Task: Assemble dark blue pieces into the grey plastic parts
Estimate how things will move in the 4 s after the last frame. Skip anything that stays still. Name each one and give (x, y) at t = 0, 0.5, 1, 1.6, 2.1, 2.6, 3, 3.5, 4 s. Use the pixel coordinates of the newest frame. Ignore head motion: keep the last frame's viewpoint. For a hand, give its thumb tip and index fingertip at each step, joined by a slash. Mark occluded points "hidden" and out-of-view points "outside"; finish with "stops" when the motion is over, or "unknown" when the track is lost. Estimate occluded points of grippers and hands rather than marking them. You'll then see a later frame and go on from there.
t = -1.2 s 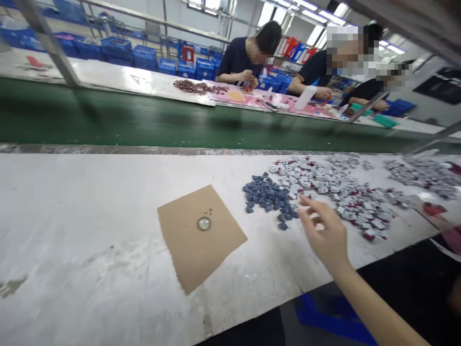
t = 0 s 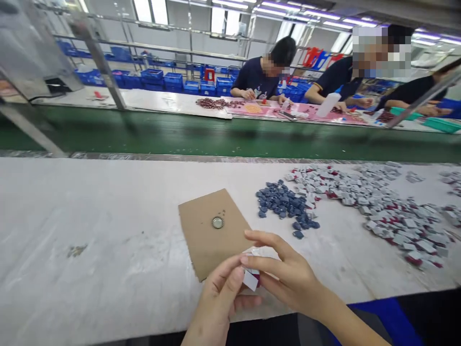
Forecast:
grey plastic part with maroon insert: (251, 273) (216, 288) (196, 264) (183, 263) (183, 263) (183, 263) (184, 272) (183, 281) (183, 285)
small dark blue piece: hidden (261, 215) (257, 217) (220, 215) (216, 221) (212, 224) (206, 240) (202, 256) (194, 267)
left hand: (245, 259)/(253, 254) (204, 262)/(223, 280) (197, 266)/(194, 250) (185, 264)/(185, 264) (185, 265)/(185, 264) (186, 264)/(185, 266) (190, 274)/(185, 275) (192, 283)/(186, 283) (194, 284)/(185, 284)
right hand: (261, 265)/(242, 263) (262, 221)/(262, 209) (259, 217)/(257, 216) (220, 221)/(217, 218) (220, 223)/(214, 221) (218, 223)/(213, 224) (205, 239)/(206, 234) (201, 255)/(201, 248) (205, 271)/(189, 266)

